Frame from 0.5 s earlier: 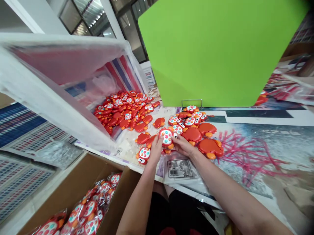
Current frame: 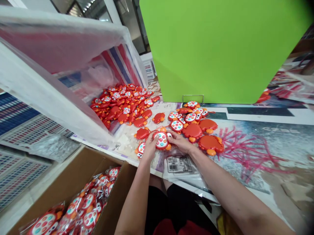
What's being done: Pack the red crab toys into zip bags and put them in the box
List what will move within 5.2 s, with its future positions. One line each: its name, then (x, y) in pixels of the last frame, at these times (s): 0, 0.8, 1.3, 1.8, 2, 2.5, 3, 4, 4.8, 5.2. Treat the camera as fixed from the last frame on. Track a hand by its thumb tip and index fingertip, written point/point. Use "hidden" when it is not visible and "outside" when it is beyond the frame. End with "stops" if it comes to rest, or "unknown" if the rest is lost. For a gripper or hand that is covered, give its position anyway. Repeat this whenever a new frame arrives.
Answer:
red crab toy: (161, 140) (187, 117) stops
red crab toy: hidden (155, 134) (165, 132) (166, 135) (166, 136) (166, 136) (168, 132) (181, 124) stops
red crab toy: (142, 133) (142, 133) (142, 133) (142, 133) (142, 133) (142, 133) (142, 133) (162, 134) (167, 126) (169, 125)
left hand: (159, 134)/(158, 131) (155, 138)/(154, 130) (159, 130)/(158, 126) (167, 137)/(163, 127) (170, 142)/(162, 126) (168, 140)/(162, 127) (161, 132)/(157, 124) (165, 134)/(160, 122) (164, 121)/(161, 121) (167, 122)/(165, 121)
right hand: (166, 138)/(163, 133) (170, 134)/(167, 129) (167, 136)/(165, 131) (168, 135)/(165, 132) (168, 135)/(165, 133) (169, 132)/(165, 133) (173, 128)/(169, 130) (167, 133)/(165, 133) stops

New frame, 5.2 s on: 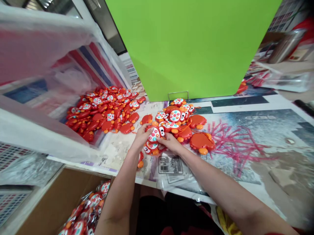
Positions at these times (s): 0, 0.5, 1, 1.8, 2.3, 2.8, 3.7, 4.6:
red crab toy: (147, 119) (149, 118) (151, 125) (158, 134) (153, 132) stops
red crab toy: (126, 129) (126, 129) (126, 129) (126, 129) (126, 129) (124, 126) (147, 134) (153, 136)
left hand: (154, 127)/(152, 125) (152, 122)/(149, 115) (147, 121)/(146, 115) (161, 142)/(158, 123) (154, 131)/(150, 121) (136, 126)/(131, 120) (143, 128)/(140, 122) unknown
right hand: (154, 138)/(156, 138) (157, 132)/(160, 136) (158, 132)/(155, 132) (160, 130)/(156, 131) (157, 134)/(155, 133) (156, 145)/(151, 139) (154, 139)/(153, 136) (156, 137)/(154, 136)

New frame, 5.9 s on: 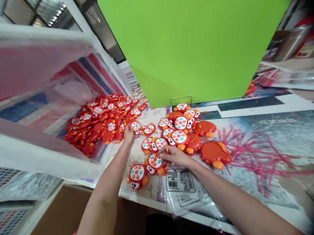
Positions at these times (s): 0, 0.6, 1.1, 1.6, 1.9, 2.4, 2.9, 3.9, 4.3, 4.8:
red crab toy: (136, 127) (159, 151) (159, 150) (160, 146) (157, 150) (159, 153) (159, 139) (157, 134) stops
red crab toy: hidden hidden hidden hidden hidden hidden hidden (143, 145) (158, 152) (158, 151)
left hand: (135, 125)/(134, 123) (157, 147)/(159, 140) (162, 157)/(160, 139) (161, 154)/(153, 140) (152, 150)/(148, 141) (155, 149)/(153, 144) (153, 136)/(148, 128) (140, 145)/(136, 136) (158, 151)/(154, 138) (160, 153)/(153, 139)
right hand: (159, 155)/(159, 156) (163, 149)/(163, 151) (163, 149)/(161, 150) (165, 148)/(164, 146) (164, 151)/(161, 145) (162, 150)/(163, 146) (157, 160)/(159, 160) (157, 158)/(156, 154) (161, 153)/(158, 149) (163, 152)/(159, 149)

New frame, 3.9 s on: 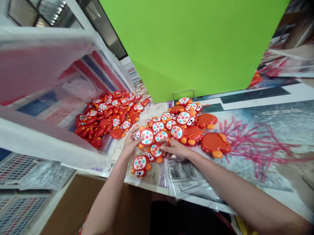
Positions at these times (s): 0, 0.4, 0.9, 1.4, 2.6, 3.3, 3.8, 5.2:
red crab toy: (146, 137) (159, 143) (159, 142) (156, 137) (166, 131) stops
red crab toy: (117, 133) (117, 133) (117, 133) (117, 133) (141, 136) (157, 150) (152, 136) (145, 135)
left hand: (143, 137)/(139, 129) (160, 142)/(155, 130) (162, 143)/(155, 131) (161, 142)/(148, 125) (134, 133)/(134, 132) (156, 147)/(147, 139) (147, 132)/(144, 126) (131, 136)/(127, 131)
right hand: (158, 148)/(158, 145) (162, 143)/(160, 140) (164, 142)/(161, 140) (161, 145)/(161, 145) (158, 146)/(157, 146) (160, 145)/(163, 153) (158, 153)/(163, 159) (159, 151)/(157, 148)

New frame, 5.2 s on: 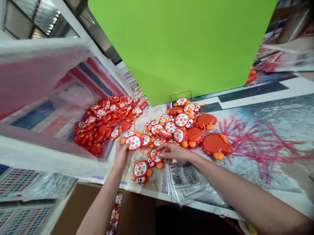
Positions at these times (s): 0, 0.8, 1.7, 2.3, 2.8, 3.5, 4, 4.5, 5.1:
red crab toy: (132, 142) (156, 152) (164, 119) stops
red crab toy: hidden (133, 142) (132, 141) (161, 151) (159, 153) (161, 156) (163, 156) (163, 159) (166, 133)
left hand: (130, 142)/(126, 137) (162, 158)/(148, 143) (137, 142)/(130, 136) (155, 153)/(155, 144) unknown
right hand: (159, 156)/(158, 152) (161, 154)/(160, 154) (162, 153)/(160, 156) (164, 145)/(160, 150) (161, 150)/(159, 152) (162, 159)/(161, 153) (164, 150)/(163, 155) (163, 159)/(162, 158) (169, 144)/(165, 143)

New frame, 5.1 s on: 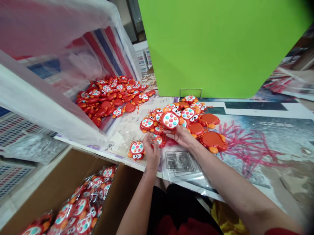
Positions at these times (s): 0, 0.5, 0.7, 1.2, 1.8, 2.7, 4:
red crab toy: (212, 140) (212, 140) (212, 140) (209, 140) (209, 143) (215, 139) (187, 155)
clear zip bag: (179, 161) (179, 161) (179, 161) (179, 161) (179, 161) (187, 177) (185, 184)
left hand: (155, 141)/(150, 134) (181, 154)/(179, 153) (182, 155)/(181, 151) (182, 160)/(181, 157) (181, 159)/(180, 157) (190, 165)/(185, 155) (187, 164)/(184, 164)
right hand: (173, 128)/(168, 128) (166, 143)/(162, 140) (167, 141)/(162, 141) (204, 146)/(206, 134) (205, 145)/(206, 138) (210, 146)/(218, 132) (198, 159)/(193, 148)

